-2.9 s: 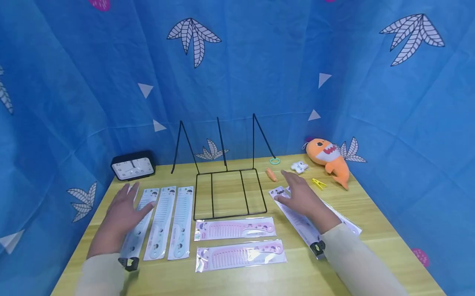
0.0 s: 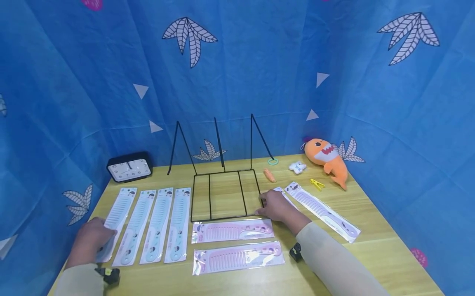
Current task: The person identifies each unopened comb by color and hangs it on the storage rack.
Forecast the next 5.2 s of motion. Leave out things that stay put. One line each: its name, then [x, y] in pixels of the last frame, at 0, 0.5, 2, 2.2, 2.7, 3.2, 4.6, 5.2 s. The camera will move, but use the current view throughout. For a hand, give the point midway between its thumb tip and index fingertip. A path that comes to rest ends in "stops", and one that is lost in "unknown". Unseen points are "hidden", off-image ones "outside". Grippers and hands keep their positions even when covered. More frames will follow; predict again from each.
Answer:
packaged light blue comb: [116, 223] [112, 222] [164, 199] [173, 201] [179, 200] [183, 187] [185, 152] [185, 153]
left hand: [110, 230] [104, 225] [167, 201] [174, 203] [180, 203] [180, 191] [182, 159] [181, 160]

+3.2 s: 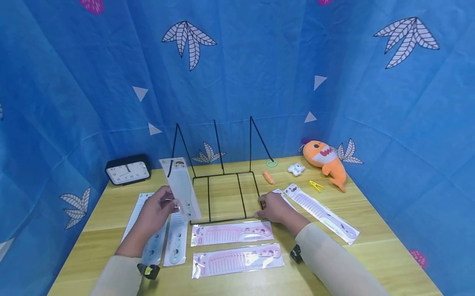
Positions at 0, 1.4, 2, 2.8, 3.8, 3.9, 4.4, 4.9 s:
packaged light blue comb: [182, 189] [184, 154] stops
left hand: [180, 194] [181, 162] [181, 162] [156, 195] [122, 238] [124, 238] [119, 230] [117, 230]

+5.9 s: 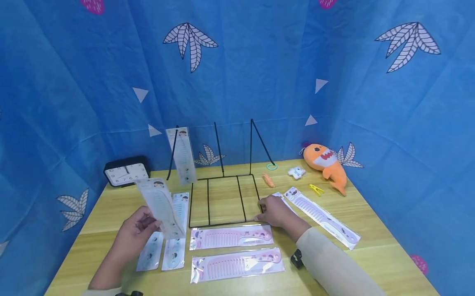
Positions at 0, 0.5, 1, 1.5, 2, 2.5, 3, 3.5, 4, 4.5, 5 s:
packaged light blue comb: [162, 209] [176, 209] [178, 208] [177, 207] [176, 207] [178, 203] [180, 185] [182, 167] [182, 162] stops
left hand: [163, 213] [176, 213] [178, 211] [177, 211] [177, 210] [178, 208] [178, 192] [179, 177] [179, 172] stops

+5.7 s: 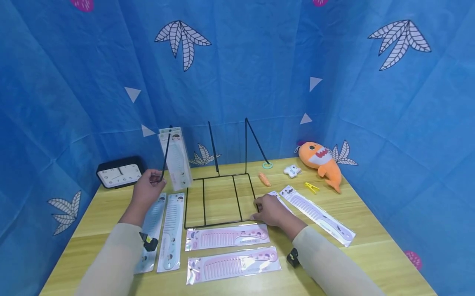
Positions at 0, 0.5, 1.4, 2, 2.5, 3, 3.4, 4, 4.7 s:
packaged light blue comb: [151, 232] [150, 232] [147, 232] [145, 233] [129, 224] [127, 204] [144, 209] [171, 211] [171, 208]
left hand: [167, 178] [153, 220] [145, 232] [140, 238] [124, 227] [127, 212] [146, 212] [171, 214] [172, 210]

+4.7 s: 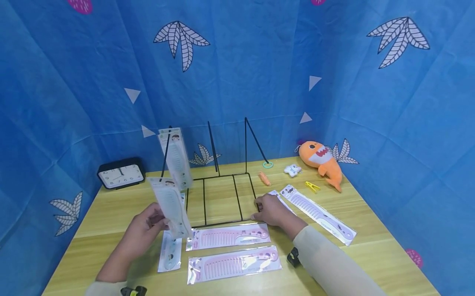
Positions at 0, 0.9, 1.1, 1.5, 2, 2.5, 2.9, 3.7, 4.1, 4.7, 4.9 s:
packaged light blue comb: [171, 208] [176, 173] [176, 170] stops
packaged light blue comb: [172, 233] [172, 233] [172, 233] [172, 233] [172, 233] [172, 233] [172, 233] [169, 232] [159, 232] [154, 234] [151, 234]
left hand: [172, 210] [174, 181] [174, 177] [176, 174] [176, 175] [174, 176] [166, 187] [171, 223] [159, 222] [150, 224] [147, 224]

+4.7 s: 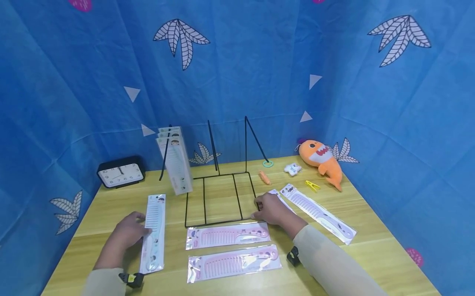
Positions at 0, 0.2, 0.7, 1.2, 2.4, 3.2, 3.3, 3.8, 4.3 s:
packaged light blue comb: [154, 233] [151, 233] [141, 224] [134, 202] [168, 208] [170, 205] [170, 202] [172, 183] [174, 174]
left hand: [150, 223] [147, 223] [136, 217] [136, 203] [165, 204] [166, 202] [166, 200] [167, 184] [170, 175]

